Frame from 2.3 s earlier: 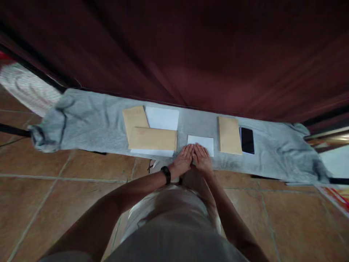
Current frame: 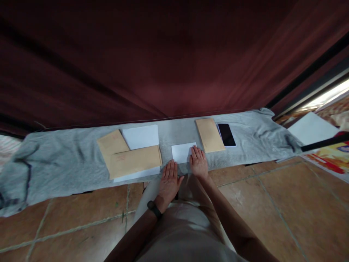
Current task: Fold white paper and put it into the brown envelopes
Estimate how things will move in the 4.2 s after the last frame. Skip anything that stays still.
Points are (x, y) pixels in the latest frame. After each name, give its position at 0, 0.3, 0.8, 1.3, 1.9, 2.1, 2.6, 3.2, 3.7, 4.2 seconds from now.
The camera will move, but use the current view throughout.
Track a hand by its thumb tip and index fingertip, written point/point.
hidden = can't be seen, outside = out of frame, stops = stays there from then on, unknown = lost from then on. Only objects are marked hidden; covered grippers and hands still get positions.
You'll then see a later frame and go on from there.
left hand: (182, 176)/(176, 163) (181, 177)/(177, 163) (180, 172)/(179, 162) (179, 163)/(184, 157) (176, 161)/(180, 159) (176, 164)/(180, 158) (176, 169)/(180, 159) (151, 174)/(149, 150) (151, 173)/(149, 148) (155, 176)/(150, 151)
right hand: (191, 157)/(191, 148) (185, 166)/(182, 157) (191, 166)/(188, 157) (189, 163)/(187, 156) (193, 159)/(188, 155) (195, 159)/(189, 156) (188, 166)/(184, 157) (188, 164)/(185, 156) (176, 162)/(174, 154) (163, 163)/(163, 163)

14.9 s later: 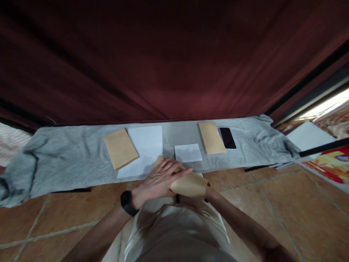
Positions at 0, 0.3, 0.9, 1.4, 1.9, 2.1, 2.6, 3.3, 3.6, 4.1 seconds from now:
folded white paper: (188, 153) (188, 153) (188, 153) (188, 153) (186, 154) (186, 154) (191, 154) (189, 159) (190, 161) (191, 157)
brown envelope: (180, 180) (168, 167) (163, 160) (152, 161) (150, 159) (149, 160) (149, 161) (153, 160) (154, 159) (158, 157)
left hand: (176, 191)/(190, 171) (167, 177)/(172, 154) (162, 173)/(156, 145) (152, 170)/(159, 152) (151, 167)/(161, 149) (148, 168)/(160, 151) (151, 170)/(155, 150) (157, 169)/(157, 149) (158, 167)/(157, 148) (160, 167)/(160, 148)

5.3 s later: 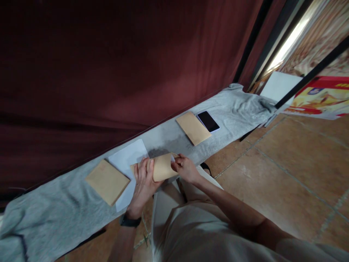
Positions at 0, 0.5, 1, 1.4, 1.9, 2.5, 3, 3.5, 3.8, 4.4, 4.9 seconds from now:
brown envelope: (156, 169) (157, 168) (157, 166) (157, 165) (165, 143) (166, 148) stops
left hand: (163, 175)/(153, 160) (163, 175)/(154, 158) (163, 174)/(156, 157) (161, 173)/(158, 155) (171, 163)/(173, 163) (170, 163)/(168, 165) (168, 170)/(164, 164) (171, 167)/(174, 164) (171, 165)/(174, 163) (180, 176)/(178, 165) (180, 175)/(176, 163)
right hand: (172, 164)/(175, 172) (176, 162)/(176, 167) (178, 160)/(181, 162) (178, 160)/(181, 162) (180, 152)/(183, 156) (186, 159)/(187, 159) (181, 164)/(177, 161) (181, 162)/(178, 161) (180, 160)/(178, 160) (176, 171)/(170, 164) (180, 171)/(175, 162)

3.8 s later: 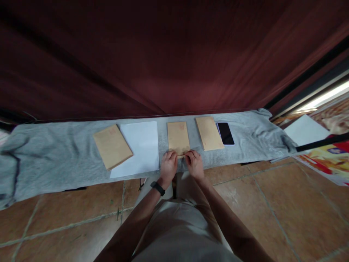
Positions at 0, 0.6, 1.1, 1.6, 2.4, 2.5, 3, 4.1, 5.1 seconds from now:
left hand: (177, 157)/(179, 157) (180, 171)/(182, 160) (180, 171)/(181, 158) (181, 170)/(183, 158) (182, 171)/(177, 159) (182, 171)/(176, 159) (172, 156)/(168, 147) (180, 157)/(178, 159) (179, 168)/(180, 161)
right hand: (186, 157)/(184, 156) (180, 166)/(176, 157) (182, 167)/(181, 156) (183, 166)/(180, 157) (185, 166)/(183, 157) (186, 166)/(184, 157) (186, 164)/(184, 156) (184, 159)/(181, 162) (183, 171)/(180, 160)

